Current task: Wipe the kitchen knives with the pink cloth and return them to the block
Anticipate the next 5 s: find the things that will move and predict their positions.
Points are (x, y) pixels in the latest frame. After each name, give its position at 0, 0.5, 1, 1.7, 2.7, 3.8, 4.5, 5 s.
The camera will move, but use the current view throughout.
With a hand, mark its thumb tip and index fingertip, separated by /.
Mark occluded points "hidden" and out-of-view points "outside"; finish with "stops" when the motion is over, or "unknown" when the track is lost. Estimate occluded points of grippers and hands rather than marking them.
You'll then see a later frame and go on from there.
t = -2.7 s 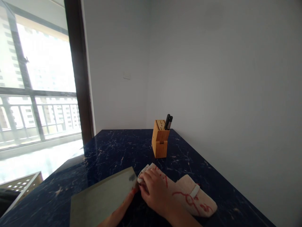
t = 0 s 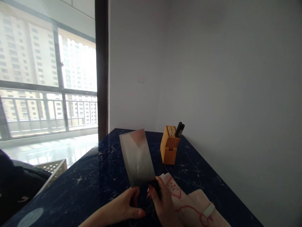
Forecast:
steel cleaver with black handle: (139, 163) (143, 162) (141, 164) (137, 171) (134, 177) (133, 179) (130, 175) (130, 175)
left hand: (143, 216)/(142, 201) (138, 198)/(147, 182) (130, 170)/(141, 170) (132, 171)/(139, 169) (132, 180)/(138, 176) (132, 177)/(136, 174) (135, 176)/(138, 173) (136, 177)/(140, 174)
right hand: (153, 188)/(151, 180) (152, 179)/(151, 185) (150, 178)/(150, 185) (148, 183)/(147, 188) (147, 187)/(147, 191) (164, 187)/(160, 182) (154, 182)/(148, 178) (154, 180)/(155, 176)

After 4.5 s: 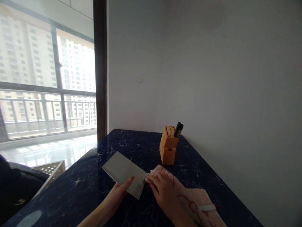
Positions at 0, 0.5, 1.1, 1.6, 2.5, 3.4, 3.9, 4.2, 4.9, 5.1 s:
pink patterned cloth: (189, 201) (189, 201) (189, 198) (189, 196) (188, 194) (185, 191) (186, 192) (188, 193) (185, 194) (184, 194)
right hand: (152, 183)/(147, 178) (152, 180)/(153, 176) (156, 175)/(156, 176) (155, 176)/(156, 177) (156, 179)/(154, 178) (153, 184)/(153, 178) (152, 181)/(151, 178) (153, 182)/(152, 176) (151, 187)/(147, 178) (152, 187)/(147, 179)

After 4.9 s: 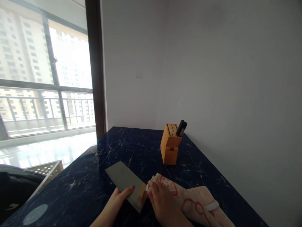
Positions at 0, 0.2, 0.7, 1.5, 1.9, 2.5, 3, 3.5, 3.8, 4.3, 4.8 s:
steel cleaver with black handle: (129, 185) (129, 185) (128, 183) (127, 181) stops
left hand: (134, 184)/(135, 182) (134, 185)/(134, 182) (131, 182)/(129, 177) (132, 182)/(133, 176) stops
right hand: (151, 192)/(147, 183) (153, 192)/(147, 183) (161, 188)/(152, 178) (156, 188)/(151, 180) (157, 186)/(152, 182) (155, 188)/(151, 187) (157, 187)/(152, 186) (157, 184)/(152, 183) (156, 190)/(149, 185) (157, 189)/(151, 176) (156, 185)/(150, 182)

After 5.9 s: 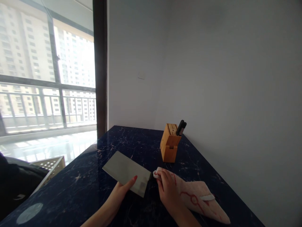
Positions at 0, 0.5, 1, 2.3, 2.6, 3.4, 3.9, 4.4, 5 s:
steel cleaver with black handle: (130, 174) (130, 175) (130, 174) (114, 167) (131, 171) (194, 120) (174, 116) (170, 120) (170, 120)
pink patterned cloth: (190, 194) (186, 189) (186, 189) (186, 196) (174, 194) stops
small black-handled knife: (180, 127) (180, 127) (180, 127) (180, 127) (180, 127) (180, 127) (180, 127) (180, 127) (181, 121)
left hand: (135, 176)/(138, 173) (136, 175)/(135, 173) (135, 175)/(136, 173) (120, 168)/(121, 163) (132, 172)/(136, 168) (129, 171)/(136, 172) (130, 172)/(137, 174) (132, 172)/(137, 176) (132, 175)/(138, 176)
right hand: (160, 180)/(154, 176) (160, 182)/(152, 177) (159, 180)/(154, 177) (153, 193)/(150, 186) (164, 167)/(159, 164) (217, 107)/(212, 106) (178, 96)/(181, 99) (171, 121)/(177, 119) (180, 114)/(183, 115)

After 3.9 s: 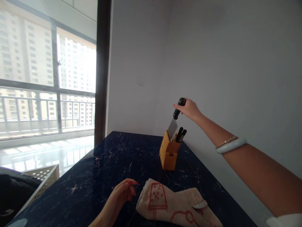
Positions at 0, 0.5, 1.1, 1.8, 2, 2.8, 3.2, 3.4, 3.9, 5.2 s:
pink patterned cloth: (176, 205) (176, 205) (176, 205) (176, 205) (176, 205) (188, 202) (196, 202) (192, 200) (187, 199) (193, 202)
small black-handled knife: (179, 134) (179, 134) (180, 128) (147, 172) (141, 183) (137, 172) (145, 180) (149, 185) (151, 184) (152, 195)
left hand: (130, 181)/(137, 184) (132, 182)/(137, 185) (132, 185)/(138, 185) (143, 203)/(153, 193) unknown
right hand: (177, 104)/(180, 107) (170, 127)/(176, 126) (179, 121)/(182, 122) (159, 176)/(161, 178) (152, 189)/(153, 189) (158, 199)/(154, 200) (169, 183)/(166, 180) (165, 185)/(162, 181) (152, 203)/(149, 188) (162, 191)/(157, 186)

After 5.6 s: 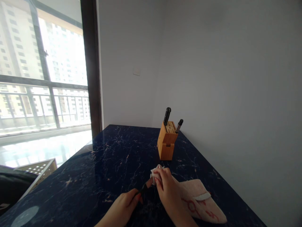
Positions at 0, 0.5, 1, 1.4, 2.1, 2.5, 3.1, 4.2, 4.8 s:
right hand: (159, 180)/(153, 174) (161, 177)/(157, 171) (167, 173)/(164, 167) (166, 175)/(162, 170) (166, 173)/(166, 170) (154, 184)/(150, 186) (152, 187)/(149, 189) (153, 187)/(150, 188) (156, 190)/(152, 190)

